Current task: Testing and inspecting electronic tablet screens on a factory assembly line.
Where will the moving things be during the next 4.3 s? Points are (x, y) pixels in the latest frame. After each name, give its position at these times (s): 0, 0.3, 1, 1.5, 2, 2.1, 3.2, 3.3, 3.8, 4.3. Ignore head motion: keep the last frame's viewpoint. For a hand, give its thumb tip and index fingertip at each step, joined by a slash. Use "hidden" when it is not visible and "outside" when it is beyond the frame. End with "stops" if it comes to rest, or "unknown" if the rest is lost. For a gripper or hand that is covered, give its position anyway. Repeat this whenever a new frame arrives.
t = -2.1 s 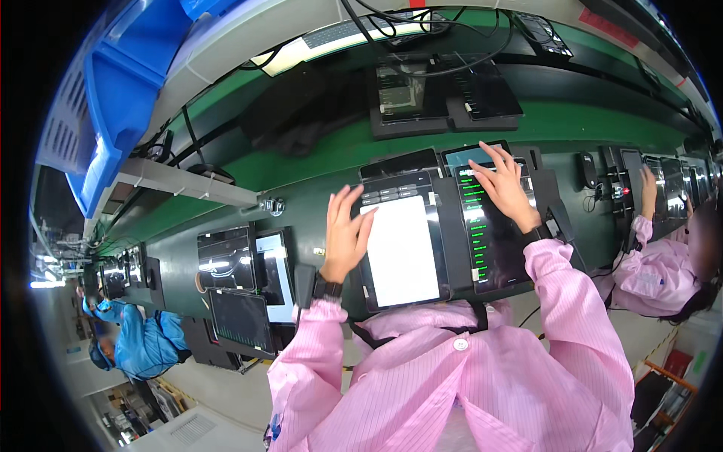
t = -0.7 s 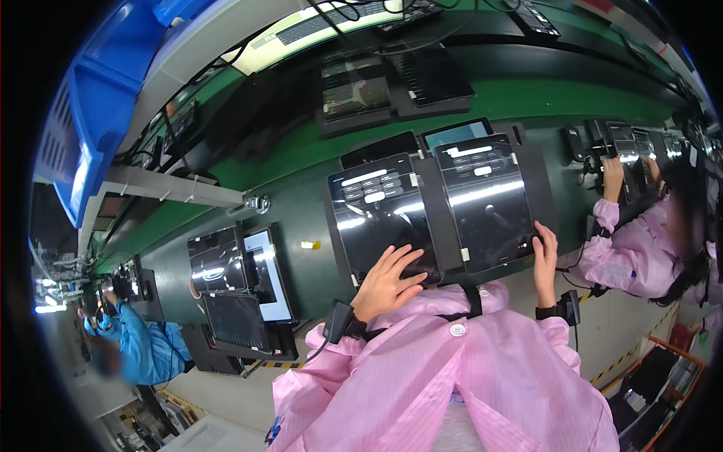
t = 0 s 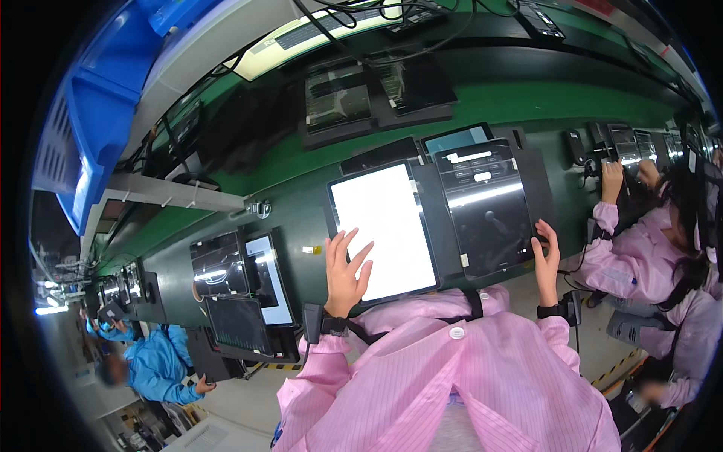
left hand: (367, 262)/(373, 245) (395, 308)/(405, 300) (350, 195)/(351, 180) unknown
right hand: (536, 240)/(542, 222) (536, 239)/(542, 221) (494, 200)/(524, 175) (484, 204)/(521, 176) (488, 205)/(523, 175) (489, 205)/(524, 175) (487, 205)/(522, 175) (486, 205)/(522, 175) (503, 210)/(525, 180) (510, 208)/(523, 182)

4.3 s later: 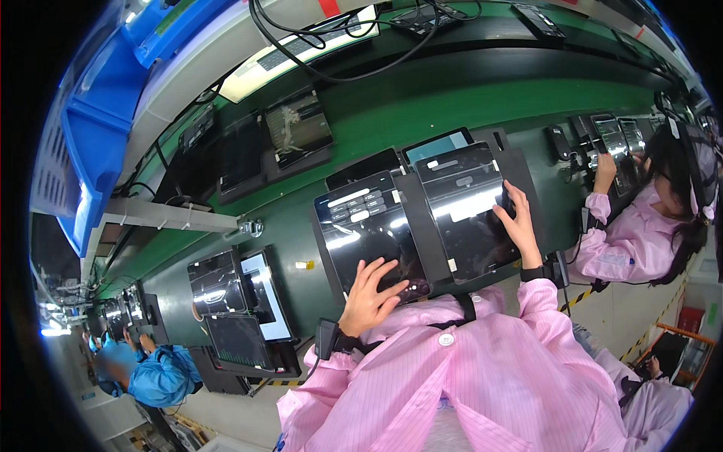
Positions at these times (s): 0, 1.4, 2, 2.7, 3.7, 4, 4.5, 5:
small yellow test plug: hidden hidden hidden (426, 295) hidden hidden (545, 209) (551, 195)
small yellow test plug: hidden hidden hidden (518, 264) (521, 262) (520, 268) (556, 211) (558, 192)
left hand: (398, 299)/(406, 285) (385, 259)/(391, 245) (367, 256)/(369, 235) (402, 252)/(401, 224) (492, 243)/(498, 221) (493, 245)/(500, 221) (334, 254)/(309, 245) (334, 246)/(324, 251)
right hand: (496, 210)/(507, 183) (498, 208)/(508, 182) (495, 265)/(499, 267) (418, 296)/(409, 298) (515, 254)/(508, 252) (508, 270)/(504, 269) (556, 212)/(549, 216) (556, 191)/(550, 206)

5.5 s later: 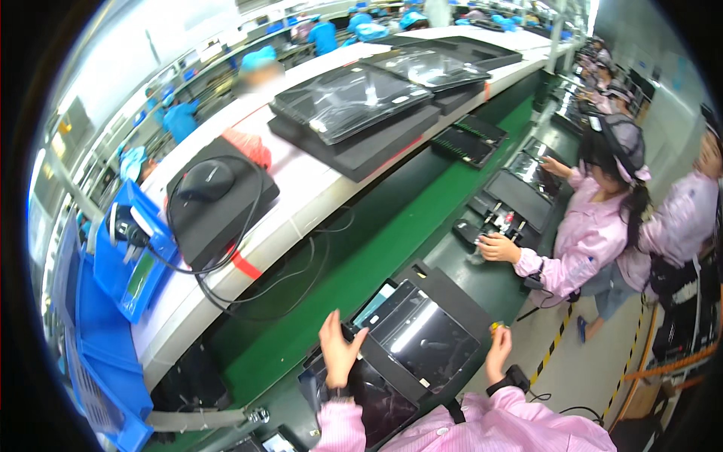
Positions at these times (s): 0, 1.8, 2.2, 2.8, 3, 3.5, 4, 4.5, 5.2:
black tablet: (423, 336) (454, 47) (443, 48) (431, 49) (437, 50) (453, 47) (455, 50) (475, 58) hidden
recessed black foam tray: (458, 50) (458, 50) (458, 50) (458, 50) (458, 50) (458, 50) (458, 50) (473, 61) (486, 27)
small yellow test plug: (494, 329) (586, 268) (583, 284) (590, 294) (594, 299) (596, 298) (594, 292) (592, 288) (588, 277)
small yellow test plug: (498, 325) (612, 243) (607, 264) (611, 270) (616, 278) (617, 275) (613, 267) (609, 263) (606, 254)
left hand: (366, 332)/(336, 312) (463, 51)/(450, 47) (404, 51)/(394, 54) (428, 52)/(413, 50) (439, 59)/(424, 50) (466, 69)/(449, 55) (484, 87)/(462, 65) (493, 78)/(481, 65) (485, 33)/(491, 21)
right hand: (500, 329)/(494, 332) (592, 269)/(584, 272) (590, 283)/(585, 283) (593, 294)/(587, 293) (598, 301)/(593, 302) (600, 300)/(594, 301) (588, 285)/(584, 287) (580, 281)/(577, 284) (580, 267)/(579, 272)

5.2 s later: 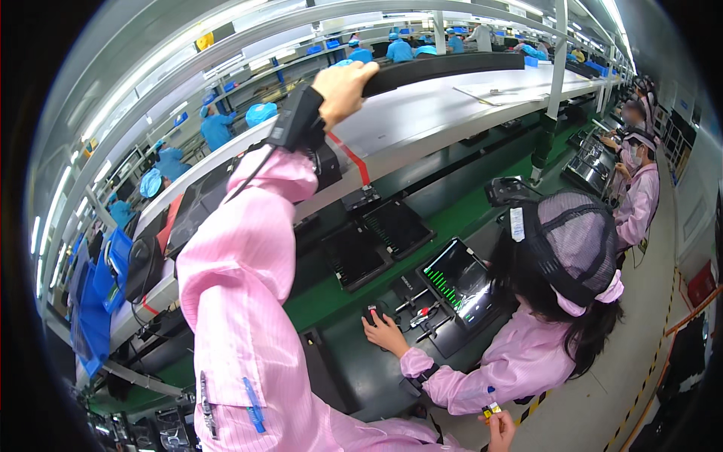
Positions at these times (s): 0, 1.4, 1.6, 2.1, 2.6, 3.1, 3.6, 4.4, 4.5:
black tablet: hidden (239, 408) (224, 397) (227, 357) (219, 354) (174, 355) stops
flat black foam pad: hidden (270, 397) (254, 384) (261, 340) (245, 341) (193, 347) stops
recessed black foam tray: (418, 72) (245, 174) stops
small yellow test plug: (487, 414) (370, 373) (353, 353) (335, 357) (318, 360) (301, 362) (340, 350) hidden hidden
small yellow test plug: (495, 409) hidden hidden hidden hidden (299, 357) (339, 346) hidden hidden
left hand: (367, 94)/(375, 74) (235, 415)/(236, 419) (224, 410)/(225, 411) (215, 349)/(214, 353) (206, 362)/(203, 358) (202, 408)/(189, 393) (191, 393)/(186, 385) (264, 308)/(266, 310) (260, 309)/(263, 311)
right hand: (480, 399)/(479, 403) (372, 370)/(372, 377) (354, 352)/(354, 360) (303, 297)/(308, 298) (293, 309)/(297, 311) (300, 357)/(304, 363) (341, 347)/(342, 353) (384, 261)/(387, 263) (378, 261)/(382, 264)

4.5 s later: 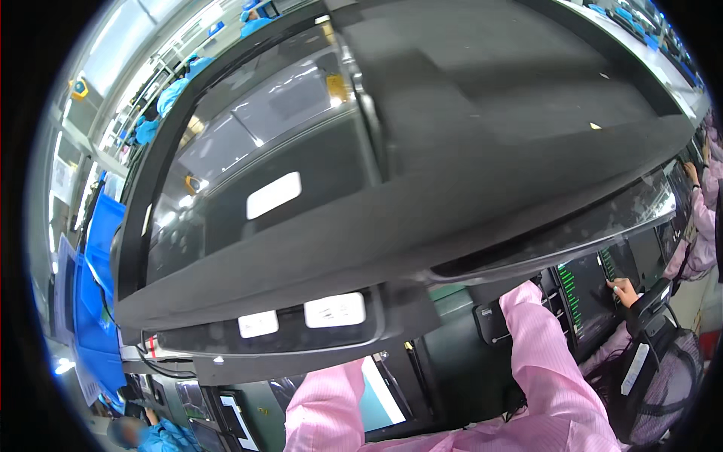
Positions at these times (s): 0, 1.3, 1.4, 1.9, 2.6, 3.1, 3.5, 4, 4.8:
small yellow test plug: hidden (440, 409) (439, 407) (408, 445) (360, 439) (366, 442) (366, 442) (364, 442) (357, 441)
small yellow test plug: hidden (443, 402) (442, 400) (417, 441) (369, 439) (359, 438) (359, 438) (358, 439) hidden
tablet with green test list: hidden (378, 401) (380, 400) (384, 387) stops
left hand: (328, 279)/(329, 276) (280, 411)/(299, 401) (279, 409)/(298, 398) (260, 368)/(265, 354) (303, 347)/(304, 337) (298, 344)/(300, 335) (297, 341)/(298, 333) (297, 342)/(298, 334) (357, 434)/(358, 421)
right hand: (493, 227)/(494, 229) (449, 400)/(448, 402) (450, 399)/(448, 400) (416, 440)/(413, 440) (365, 436)/(362, 434) (364, 437)/(363, 435) (364, 438)/(363, 437) (362, 437)/(362, 436) (399, 450)/(398, 443)

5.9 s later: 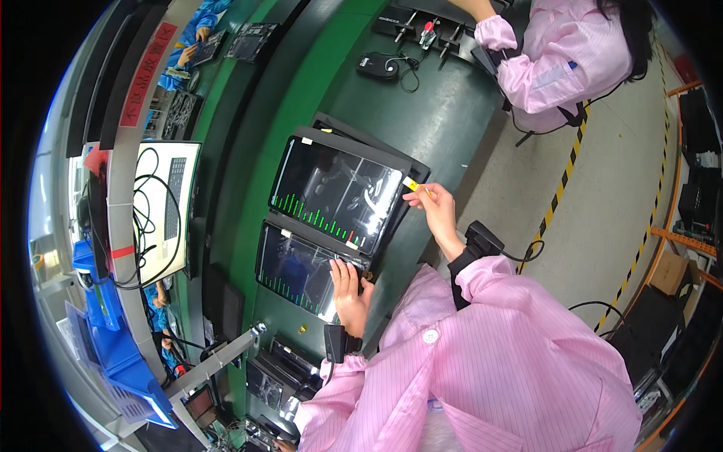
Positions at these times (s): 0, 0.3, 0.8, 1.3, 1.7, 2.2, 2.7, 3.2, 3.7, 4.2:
left hand: (361, 280)/(350, 263) (361, 280)/(349, 262) (389, 230)/(378, 209) (403, 194)/(389, 177) (402, 193)/(390, 177) (386, 200)/(366, 185) (335, 323)/(329, 316) (338, 309)/(332, 310) (314, 316)/(318, 307) (319, 313)/(323, 306)
right hand: (419, 187)/(415, 189) (414, 189)/(410, 190) (410, 187)/(407, 190) (413, 183)/(411, 188) (428, 170)/(422, 173) (398, 168)/(405, 139) (377, 196)/(393, 138) (385, 170)/(401, 131) (400, 177)/(409, 157) (398, 175)/(408, 154)

